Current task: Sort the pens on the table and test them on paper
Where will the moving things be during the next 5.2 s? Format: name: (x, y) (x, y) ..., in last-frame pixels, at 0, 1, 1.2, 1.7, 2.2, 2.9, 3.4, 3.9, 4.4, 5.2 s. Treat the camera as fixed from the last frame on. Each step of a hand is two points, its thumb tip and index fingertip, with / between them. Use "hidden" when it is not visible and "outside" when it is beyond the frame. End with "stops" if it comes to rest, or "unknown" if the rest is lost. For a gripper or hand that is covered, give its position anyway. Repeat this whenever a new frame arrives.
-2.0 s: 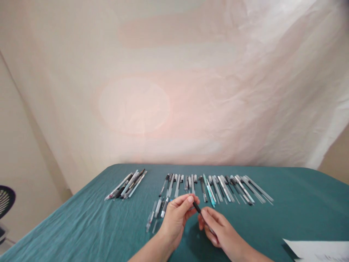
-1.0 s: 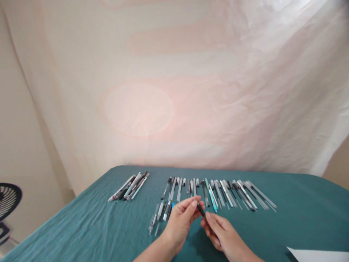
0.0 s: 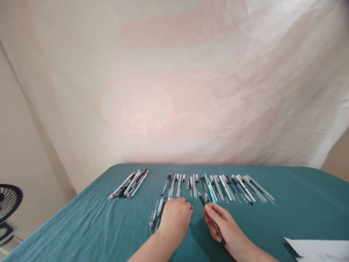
clear pen with black grip: (211, 218) (212, 220) (212, 219) (212, 220) (209, 222) (209, 215) (210, 217) (209, 217) (208, 218) (206, 226)
thin black ink refill: hidden hidden hidden hidden (193, 198) (192, 209) (203, 222) (192, 227) (189, 238) (185, 237)
left hand: (192, 210)/(191, 214) (191, 217)/(191, 212) (191, 216)/(192, 216) (195, 203)/(197, 204) (190, 189)/(191, 193) (182, 184)/(184, 188) (193, 196)/(193, 199) (195, 202)/(194, 201) (191, 210)/(192, 198) (190, 209)/(189, 198)
right hand: (206, 206)/(207, 219) (208, 206)/(207, 218) (207, 206)/(206, 217) (206, 207)/(207, 219) (203, 211)/(205, 223) (202, 212)/(204, 216) (199, 217)/(203, 217) (204, 208)/(202, 216) (204, 208)/(199, 211) (201, 214)/(203, 219)

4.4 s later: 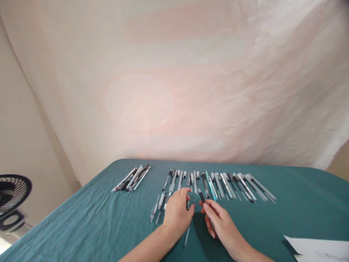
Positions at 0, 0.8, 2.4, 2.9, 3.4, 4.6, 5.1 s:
clear pen with black grip: (208, 213) (206, 220) (194, 218) (194, 218) (194, 218) (193, 218) (193, 215)
thin black ink refill: (188, 231) (185, 230) (186, 224) stops
frosted gray pen: hidden hidden hidden hidden (134, 177) (185, 189) (187, 194)
left hand: (191, 205)/(192, 193) (190, 203)/(190, 194) (143, 181)/(145, 179) (143, 181)/(141, 179) (143, 176)/(143, 176) (187, 180)/(188, 181) (189, 184)/(193, 185)
right hand: (204, 203)/(200, 206) (200, 209)/(203, 214) unknown

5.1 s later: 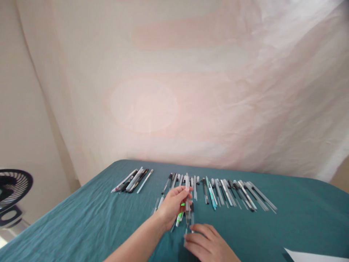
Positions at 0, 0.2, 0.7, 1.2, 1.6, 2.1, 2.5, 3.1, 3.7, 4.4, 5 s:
clear pen with black grip: (193, 221) (192, 229) stops
frosted gray pen: (188, 199) (192, 203) (205, 219) (204, 221) (205, 220) (206, 218) (207, 219) (209, 219) (209, 221) (206, 217) (213, 216)
frosted pen grip section: (187, 180) (193, 184) (216, 214) (213, 216) (213, 215) (214, 211) (214, 211) (215, 212) (214, 213) (213, 208) (221, 208)
left hand: (190, 189)/(193, 190) (194, 195)/(199, 196) (211, 222)/(215, 224) (206, 223)/(206, 225) (208, 222)/(206, 225) (211, 219)/(207, 222) (211, 214)/(210, 223) (212, 215)/(214, 226) (210, 217)/(213, 226) (208, 212)/(211, 221) (215, 206)/(220, 216)
right hand: (191, 260)/(185, 246) (203, 234)/(197, 227) (222, 205)/(216, 215) (218, 206)/(220, 221) (218, 208)/(219, 219) (220, 205)/(218, 215) (222, 203)/(214, 208) (221, 203)/(214, 211) (218, 205)/(217, 215) (218, 205)/(213, 209) (224, 201)/(219, 203)

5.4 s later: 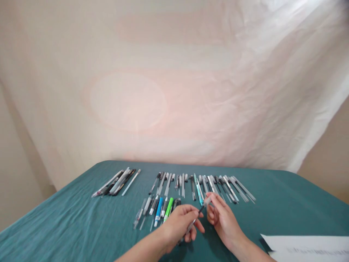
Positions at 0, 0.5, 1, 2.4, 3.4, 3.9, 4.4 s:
frosted gray pen: (191, 223) (184, 228) (175, 219) (169, 220) (164, 223) (164, 223) (170, 228)
frosted pen grip section: (208, 201) (209, 199) (198, 203) (183, 217) (183, 217) (183, 213) hidden
thin black ink refill: (201, 209) (199, 209) (191, 193) (185, 191) (184, 188) (184, 188) (189, 198)
left hand: (199, 211)/(202, 216) (198, 215)/(197, 220) (191, 198)/(191, 205) (187, 196)/(187, 202) (185, 193)/(185, 199) (184, 193)/(185, 199) (190, 199)/(191, 207)
right hand: (213, 196)/(207, 195) (216, 194)/(211, 194) (199, 205)/(197, 205) (200, 192)/(199, 197) (189, 231)/(189, 218) (185, 222)/(188, 216) (194, 197)/(190, 203)

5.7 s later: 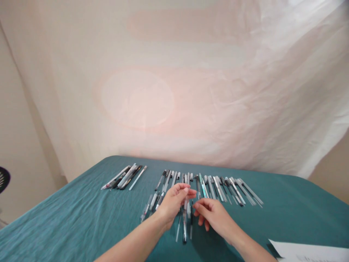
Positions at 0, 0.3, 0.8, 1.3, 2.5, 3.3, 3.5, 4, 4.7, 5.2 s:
frosted gray pen: (184, 205) (189, 217) (200, 216) (197, 219) (196, 224) stops
slim pale mint pen: (138, 178) (138, 178) (138, 178) (138, 178) (140, 173) (200, 215) (209, 226) (213, 219) (213, 240) (217, 244)
left hand: (189, 188)/(190, 188) (195, 193)/(195, 193) (178, 177)/(177, 175) (140, 172)/(141, 169) (145, 173)/(147, 173) (206, 201)/(208, 207) (208, 197)/(211, 211) (212, 208)/(215, 223) (215, 216)/(218, 227) (215, 217)/(219, 228)
right hand: (195, 203)/(195, 211) (193, 206)/(192, 210) (198, 210)/(198, 214) (198, 212)/(196, 208) (198, 214)/(195, 210) (210, 188)/(206, 195) (207, 192)/(205, 203) (211, 202)/(207, 212) (204, 206)/(204, 201) (204, 203)/(206, 213)

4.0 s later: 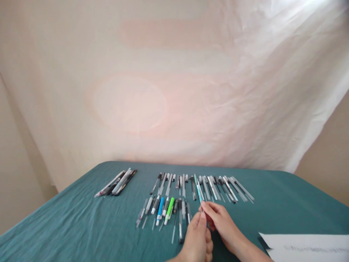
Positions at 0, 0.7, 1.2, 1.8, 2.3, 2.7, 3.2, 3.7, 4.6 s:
slim pale mint pen: (201, 217) (202, 237) (206, 240) (200, 238) (205, 233) (205, 231) stops
left hand: (205, 208)/(208, 222) (207, 215)/(211, 226) (207, 216)/(212, 227) (200, 208)/(205, 218) (204, 211)/(208, 222) stops
right hand: (203, 202)/(201, 212) (198, 207)/(198, 202) (198, 204)/(200, 213) (201, 207)/(198, 212) (205, 204)/(206, 212) (209, 199)/(203, 202) (207, 200)/(208, 208) (210, 197)/(203, 203) (207, 200)/(205, 206)

